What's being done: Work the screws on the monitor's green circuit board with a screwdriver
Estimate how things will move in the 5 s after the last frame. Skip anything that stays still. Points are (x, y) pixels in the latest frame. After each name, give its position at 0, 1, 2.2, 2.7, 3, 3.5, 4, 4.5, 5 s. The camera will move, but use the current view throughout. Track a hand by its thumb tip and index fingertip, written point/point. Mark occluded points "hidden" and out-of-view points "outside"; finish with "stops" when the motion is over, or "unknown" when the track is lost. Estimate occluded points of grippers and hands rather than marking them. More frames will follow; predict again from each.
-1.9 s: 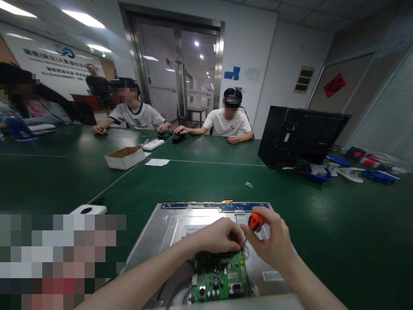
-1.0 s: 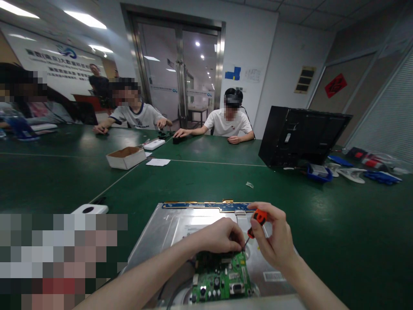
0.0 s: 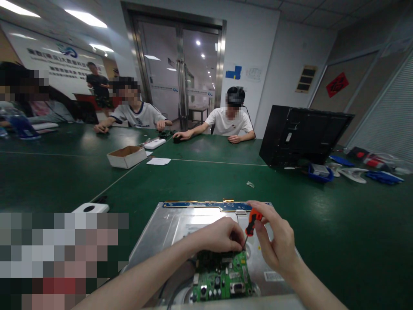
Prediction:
right hand: (258, 222)/(250, 208) (253, 222)/(259, 207) (252, 222)/(257, 208) (256, 221)/(250, 207) (249, 224)/(253, 210) (254, 222)/(249, 205) (254, 224)/(246, 207) (250, 224)/(243, 208) (248, 224)/(248, 212)

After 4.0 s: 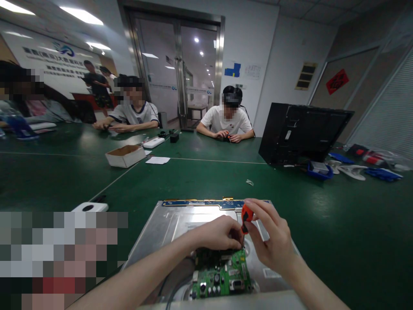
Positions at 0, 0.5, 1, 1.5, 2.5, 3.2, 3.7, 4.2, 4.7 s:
orange and black screwdriver: (246, 220) (245, 219) (249, 221) (253, 221) (249, 221) (248, 221) (251, 220) stops
right hand: (253, 222)/(244, 205) (249, 222)/(241, 206) (246, 222)/(246, 210) (248, 222)/(252, 208) (254, 219)/(247, 207) (257, 219)/(246, 205) (250, 216)/(245, 206) (249, 218)/(248, 206) (249, 221)/(254, 206)

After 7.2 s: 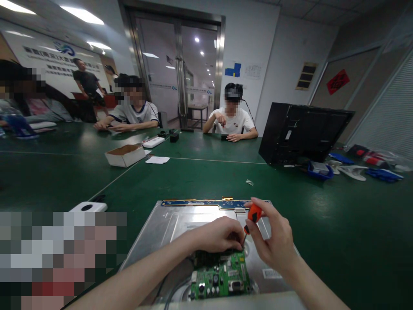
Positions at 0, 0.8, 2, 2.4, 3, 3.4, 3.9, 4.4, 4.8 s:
orange and black screwdriver: (252, 219) (249, 217) (250, 217) (252, 218) (260, 219) (262, 217) (270, 225) (269, 232) (265, 231)
left hand: (240, 252)/(246, 251) (240, 252)/(243, 252) (241, 251)/(245, 251) (239, 250)/(246, 250) (240, 249)/(245, 251) (234, 210)/(236, 213) (209, 221)/(204, 223) (204, 229)/(200, 236) (207, 222)/(203, 230)
right hand: (251, 222)/(251, 202) (252, 217)/(248, 197) (253, 222)/(248, 200) (250, 220)/(252, 204) (258, 220)/(264, 203) (260, 217)/(267, 200) (267, 208)/(265, 198) (265, 207)/(260, 205) (262, 206)/(257, 204)

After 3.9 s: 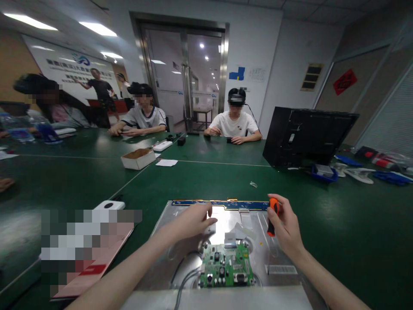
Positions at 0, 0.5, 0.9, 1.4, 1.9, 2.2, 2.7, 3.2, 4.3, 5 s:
orange and black screwdriver: (272, 224) (271, 231) (268, 230) (269, 235) (269, 241) stops
left hand: (215, 220)/(210, 221) (211, 227)/(207, 234) (214, 220)/(210, 227) (234, 275)/(242, 278) (250, 283)/(258, 293) (246, 277)/(254, 281) (250, 279)/(256, 278) (248, 279)/(253, 282) (242, 277)/(250, 281) (246, 279)/(252, 284)
right hand: (269, 208)/(267, 199) (268, 207)/(263, 205) (264, 206)/(260, 205) (264, 211)/(260, 207) (264, 217)/(259, 213) stops

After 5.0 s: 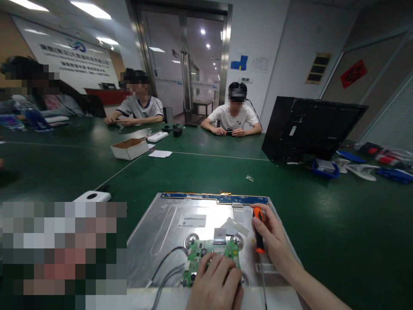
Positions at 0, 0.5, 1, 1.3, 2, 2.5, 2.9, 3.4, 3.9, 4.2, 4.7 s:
orange and black screwdriver: (259, 242) (263, 241) (258, 243) (256, 246) (259, 253) (257, 259) (254, 256) (257, 260) (255, 253) (257, 259) (258, 255)
right hand: (253, 216)/(250, 210) (261, 216)/(257, 208) (253, 250)/(262, 219) (252, 255)/(259, 229) (257, 266)/(267, 239) (251, 266)/(260, 245) (252, 271)/(254, 241) (249, 257)/(261, 247) (250, 264)/(257, 241) (249, 260)/(252, 249) (252, 258)/(257, 240)

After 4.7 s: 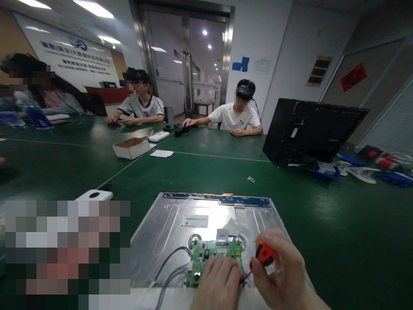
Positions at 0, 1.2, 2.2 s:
right hand: (257, 258)/(262, 240) (256, 264)/(261, 242) (264, 270)/(258, 242)

